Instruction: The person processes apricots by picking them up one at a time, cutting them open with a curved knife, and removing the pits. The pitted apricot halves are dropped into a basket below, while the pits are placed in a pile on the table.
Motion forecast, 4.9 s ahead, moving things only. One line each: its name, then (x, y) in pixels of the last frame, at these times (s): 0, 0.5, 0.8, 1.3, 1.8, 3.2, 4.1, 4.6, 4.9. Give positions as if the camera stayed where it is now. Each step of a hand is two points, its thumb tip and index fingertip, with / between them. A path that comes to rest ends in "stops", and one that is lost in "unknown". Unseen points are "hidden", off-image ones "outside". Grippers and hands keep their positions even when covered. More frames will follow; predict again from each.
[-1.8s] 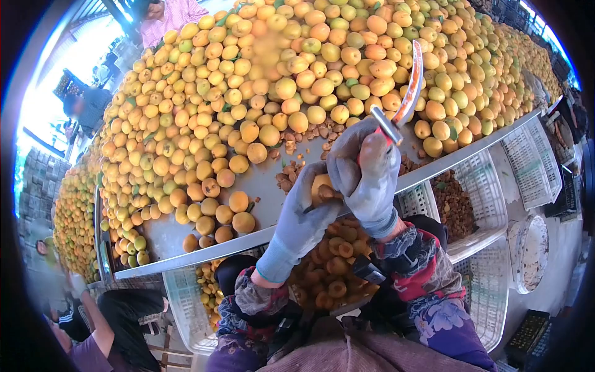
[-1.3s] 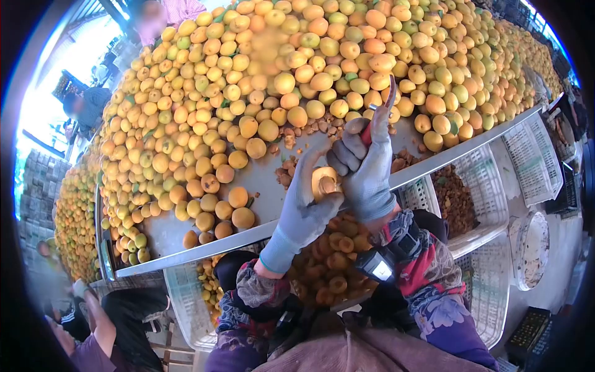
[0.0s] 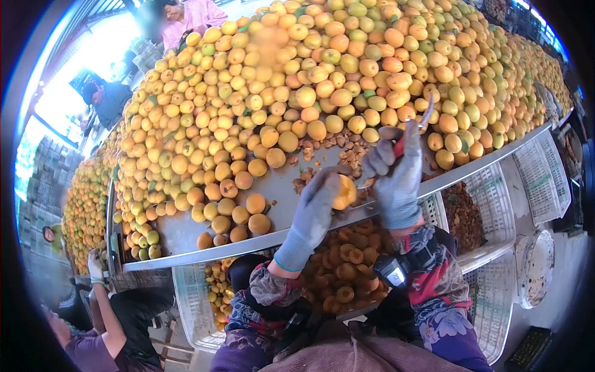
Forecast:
curved knife with red handle: (409, 137) (393, 135) (377, 137) (340, 147) (328, 164) (306, 181) (301, 188) stops
orange apricot: (256, 203) (254, 203) (255, 184) (292, 158) (286, 165) (280, 161) (266, 158) (263, 157) (258, 163)
left hand: (336, 175)/(346, 176) (273, 199)/(261, 178) (258, 183)/(254, 169) (273, 160)/(295, 134) (280, 185)/(293, 138) (280, 170)/(287, 147) (239, 158)/(266, 144) (235, 151)/(266, 144) (235, 152)/(270, 152)
right hand: (420, 124)/(390, 136) (394, 127)/(375, 143) (381, 133)/(364, 144) (352, 152)/(328, 167) (342, 168)/(323, 184) (309, 190)/(297, 201) (302, 202)/(311, 197) (303, 203)/(318, 199) (305, 206)/(320, 198)

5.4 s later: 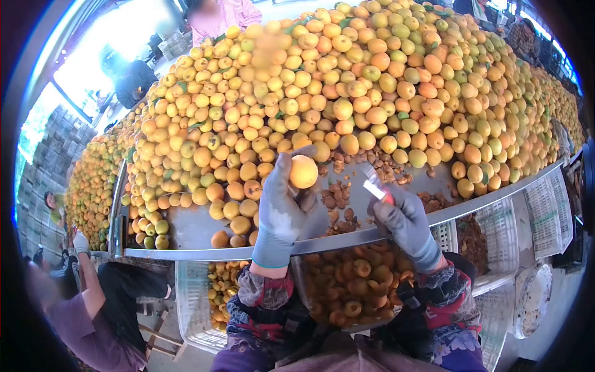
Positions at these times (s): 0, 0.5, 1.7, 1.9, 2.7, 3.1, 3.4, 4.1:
curved knife with red handle: (378, 191) (363, 196) (379, 168) (378, 170) (386, 168) (368, 201) (351, 203) (368, 181)
orange apricot: (302, 172) (357, 206) (362, 194) (360, 194) (365, 186) (363, 227) hidden hidden
left hand: (279, 154)/(316, 156) (344, 187)/(359, 189) (373, 213)/(362, 171) (371, 214)/(359, 172) (371, 196)/(365, 181) (287, 169)/(290, 170) (306, 175)/(299, 155) (315, 166)/(320, 148)
right hand: (373, 217)/(370, 208) (352, 223)/(362, 184) (382, 187)/(363, 187) (380, 189)/(360, 192) (384, 179)/(367, 189) (371, 210)/(360, 215) (359, 224)/(358, 229) (378, 190)/(359, 197)

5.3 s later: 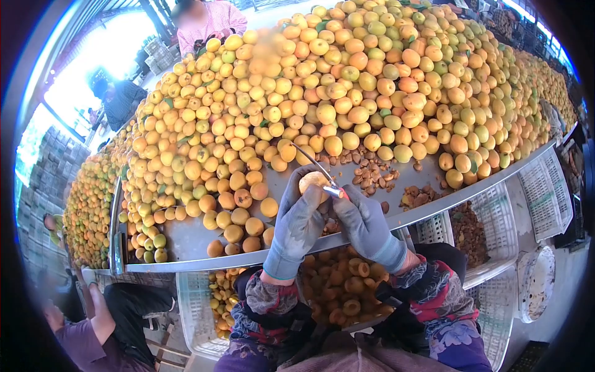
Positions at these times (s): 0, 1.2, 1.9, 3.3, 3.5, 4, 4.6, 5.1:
curved knife with red handle: (336, 192) (337, 194) (334, 200) (328, 199) (328, 201) (328, 200) (347, 164) (335, 195)
yellow-orange apricot: (313, 184) (308, 176) (304, 180) (298, 172) (296, 174) (294, 174) (321, 184) (332, 192)
left hand: (310, 184)/(322, 169) (318, 191)/(307, 154) (318, 196)/(306, 161) (279, 162)/(300, 161) (281, 176)/(309, 177) (268, 161)/(299, 167) (313, 178)/(319, 164) (320, 184)/(339, 189)
right hand: (336, 201)/(328, 179) (343, 203)/(343, 212) (334, 213)/(331, 209) (328, 212)/(339, 207) (324, 214)/(339, 208) (325, 215)/(341, 205) (340, 183)/(332, 170) (326, 211)/(335, 186)

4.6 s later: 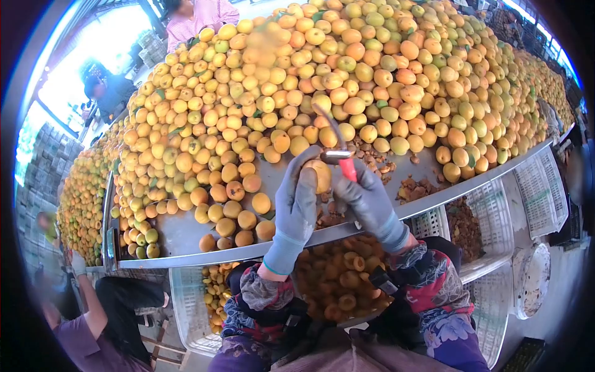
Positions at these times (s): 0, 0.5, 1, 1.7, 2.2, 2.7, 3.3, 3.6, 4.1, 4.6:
curved knife with red handle: (343, 155) (331, 187) (347, 207) (422, 138) (407, 140) (397, 145) (392, 146) (323, 172) (366, 154) (357, 156)
yellow-orange apricot: (316, 176) (328, 184) (306, 181) (335, 202) (345, 204) (345, 196) (340, 191) (318, 179) (335, 207) hidden
left hand: (308, 169)/(314, 154) (316, 176)/(335, 181) (282, 162)/(315, 158) (326, 178)/(343, 187) (333, 177)/(349, 184) (332, 172)/(336, 171) (323, 160)/(335, 166) (304, 169)/(322, 171) (336, 185)/(341, 183) (271, 203)/(260, 185)
right hand: (336, 174)/(328, 161) (322, 203)/(331, 178) (349, 233)/(344, 212) (414, 142)/(384, 158) (390, 147)/(365, 158) (404, 137)/(375, 155) (393, 135)/(370, 147) (330, 186)/(339, 178) (355, 169)/(368, 159) (352, 173)/(355, 167)

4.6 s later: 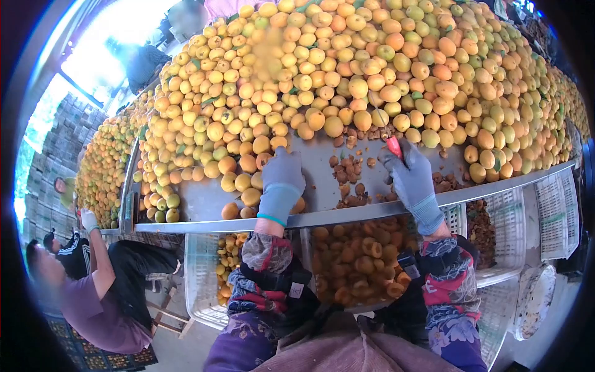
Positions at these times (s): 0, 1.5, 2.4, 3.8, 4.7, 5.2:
curved knife with red handle: (390, 140) (367, 167) (355, 172) (353, 172) (350, 178) (343, 175)
left hand: (299, 179)/(291, 160) (323, 159)/(336, 123) (339, 171)/(339, 129) (317, 139)/(327, 127) (297, 131)/(326, 132) (298, 131)/(327, 132)
right hand: (384, 156)/(388, 151) (375, 173)/(360, 190) (367, 182)/(352, 204) (351, 185)/(357, 183) (346, 188)/(358, 188) (350, 187)/(339, 202)

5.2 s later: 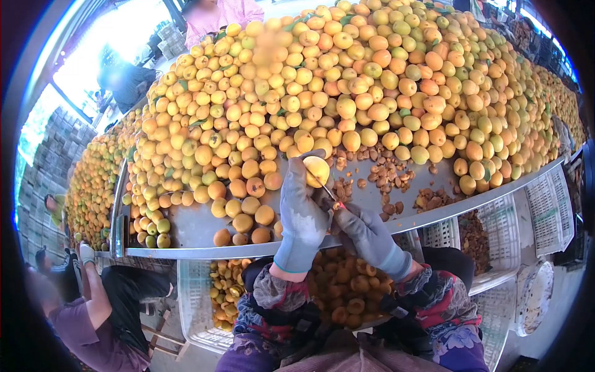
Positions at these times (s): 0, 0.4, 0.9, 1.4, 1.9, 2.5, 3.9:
curved knife with red handle: (336, 201) (351, 184) (387, 154) (382, 158) (368, 168) (370, 164) (374, 166)
yellow apricot: (315, 171) (325, 170) (359, 183) (359, 192) (348, 190) (349, 195) hidden
golden apricot: hidden (283, 228) (283, 228) (283, 228) (283, 228) (283, 228) (302, 183)
left hand: (289, 160)/(318, 158) (300, 160)/(328, 157) (339, 172)/(363, 168) (363, 203)/(367, 173) (366, 204)/(352, 173) (370, 210)/(357, 183) (286, 185)/(298, 166)
right hand: (343, 213)/(332, 228) (358, 190)/(345, 206) (380, 174)/(367, 179) (380, 175)/(370, 194) (362, 211)/(355, 169) (367, 190)/(358, 184) (377, 176)/(362, 178)

